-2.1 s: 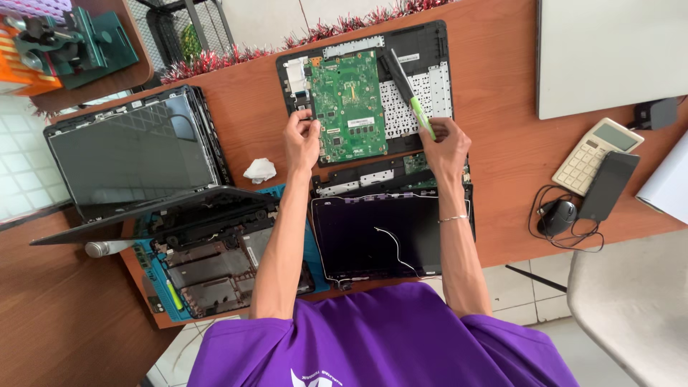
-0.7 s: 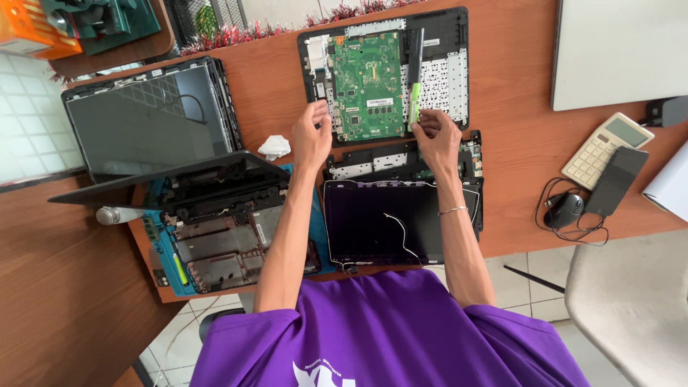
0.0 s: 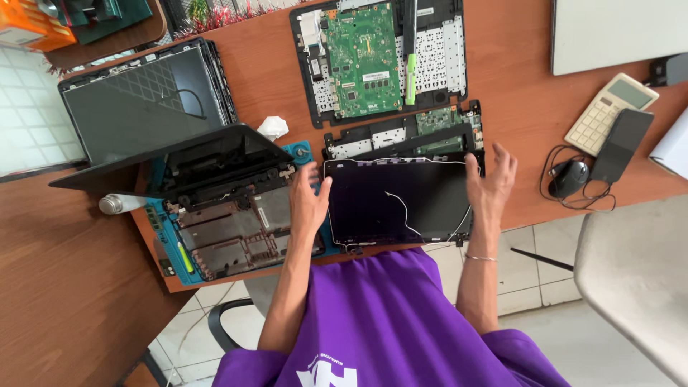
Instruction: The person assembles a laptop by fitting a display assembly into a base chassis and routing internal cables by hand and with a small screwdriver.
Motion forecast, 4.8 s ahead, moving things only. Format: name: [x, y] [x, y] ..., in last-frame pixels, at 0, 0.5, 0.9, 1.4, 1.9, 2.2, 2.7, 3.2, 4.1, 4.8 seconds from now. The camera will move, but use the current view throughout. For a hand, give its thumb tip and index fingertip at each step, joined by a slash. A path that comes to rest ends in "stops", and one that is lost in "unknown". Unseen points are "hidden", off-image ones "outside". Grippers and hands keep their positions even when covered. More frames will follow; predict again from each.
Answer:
display panel assembly with white wires: [398, 201] [399, 208] [394, 205] [394, 205] [396, 194] [397, 176] [395, 171] [399, 175] [401, 179] [396, 176]
left hand: [329, 178]/[315, 163] [328, 192]/[324, 195] [327, 195]/[323, 196] [327, 195]/[324, 197] [326, 181]/[322, 183] [325, 163]/[319, 165] [325, 167]/[318, 163] [337, 188]/[333, 184] [340, 192]/[328, 185] [336, 188]/[326, 181]
right hand: [469, 156]/[495, 143] [474, 184]/[479, 175] [473, 172]/[481, 167] [475, 172]/[482, 168] [484, 156]/[490, 161] [484, 131]/[491, 137] [480, 137]/[492, 129] [477, 147]/[486, 139] [477, 151]/[481, 139] [471, 145]/[478, 133]

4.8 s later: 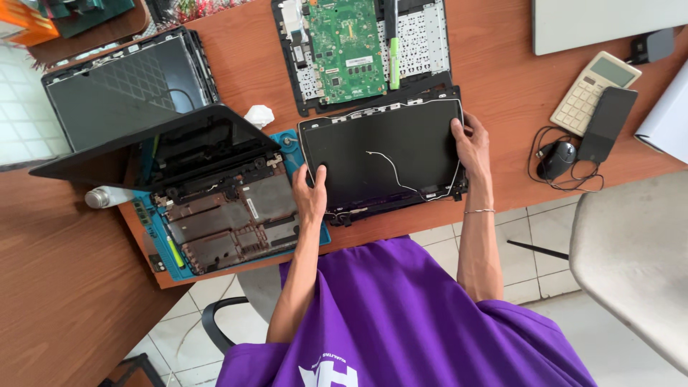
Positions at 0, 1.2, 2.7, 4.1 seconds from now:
display panel assembly with white wires: [383, 157] [375, 131] stops
open laptop with empty base chassis: [210, 183] [210, 183] [196, 191] [204, 191]
left hand: [322, 167]/[312, 161] [305, 180]/[303, 166] [161, 242]/[148, 235] [163, 244]/[156, 239]
right hand: [454, 119]/[460, 109] [420, 139]/[433, 118] [269, 199]/[263, 183] [291, 199]/[278, 188]

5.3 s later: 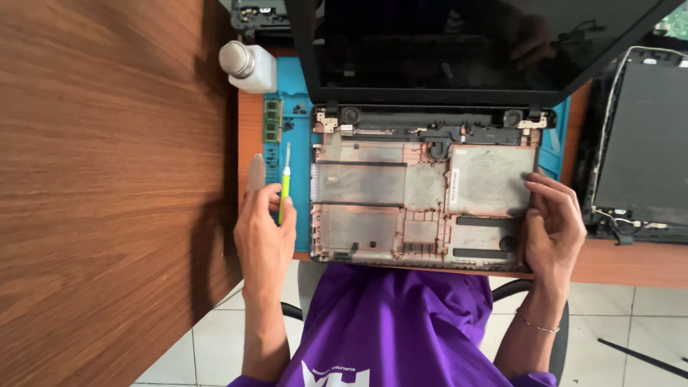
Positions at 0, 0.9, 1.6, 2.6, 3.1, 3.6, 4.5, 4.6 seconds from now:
open laptop with empty base chassis: [428, 134] [444, 141] [443, 129] [447, 132] [443, 131] [438, 130] [434, 125] [433, 127]
small green screwdriver: [285, 188] [449, 153] [530, 108] [532, 116] [537, 120] hidden hidden hidden
left hand: [288, 200]/[279, 189] [446, 158]/[445, 149] [524, 121]/[520, 119] [526, 127]/[520, 127] [525, 129]/[524, 130] [539, 134]/[538, 134] [548, 142]/[558, 136] [550, 139]/[557, 135]
right hand: [536, 210]/[531, 184] [531, 160]/[582, 111] [517, 160]/[577, 110] [519, 159]/[571, 118] [518, 162]/[564, 123] [521, 161]/[551, 127] stops

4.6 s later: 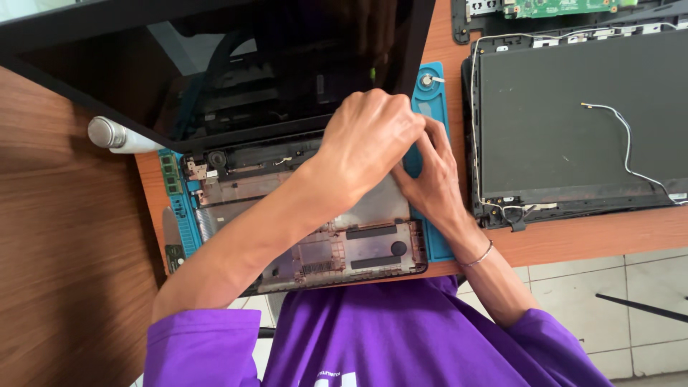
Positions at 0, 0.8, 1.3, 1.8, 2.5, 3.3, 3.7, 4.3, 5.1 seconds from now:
left hand: [391, 134]/[395, 129] [399, 138]/[400, 134] [396, 135]/[398, 132] [390, 145]/[393, 141] [381, 144]/[389, 127] [376, 142]/[381, 130] [381, 142]/[382, 135] [378, 137]/[377, 130] [374, 127]/[374, 124]

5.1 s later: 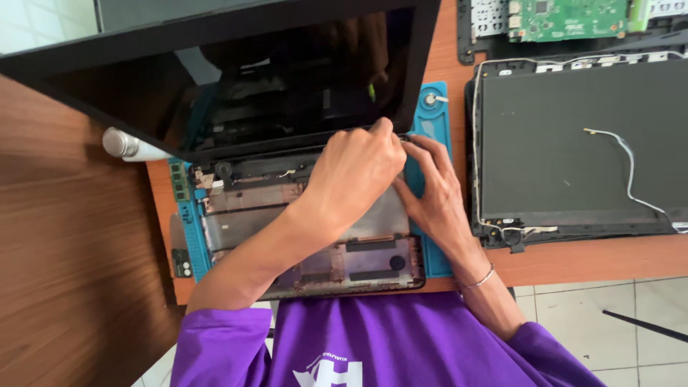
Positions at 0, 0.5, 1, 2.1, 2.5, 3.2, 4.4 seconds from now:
left hand: [376, 148]/[375, 145] [375, 146]/[373, 143] [379, 150]/[377, 149] [383, 147]/[386, 142] [381, 143]/[377, 148] [380, 146]/[382, 141] [349, 168]/[336, 165]

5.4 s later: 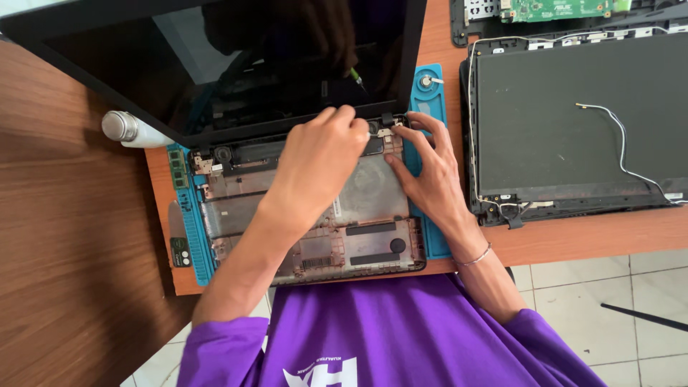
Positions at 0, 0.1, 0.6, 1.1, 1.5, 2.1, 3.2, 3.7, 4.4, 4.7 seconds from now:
small green screwdriver: [363, 134] [363, 134] [364, 134] [365, 134] [366, 134] hidden hidden [343, 156] [330, 161] [336, 156]
left hand: [349, 141]/[351, 137] [357, 138]/[359, 133] [354, 130]/[358, 126] [347, 134]/[349, 131] [346, 138]/[349, 135] [342, 146]/[348, 138] [342, 157]/[350, 149] [346, 159]/[333, 160] [333, 163]/[326, 160] [339, 158]/[331, 158]

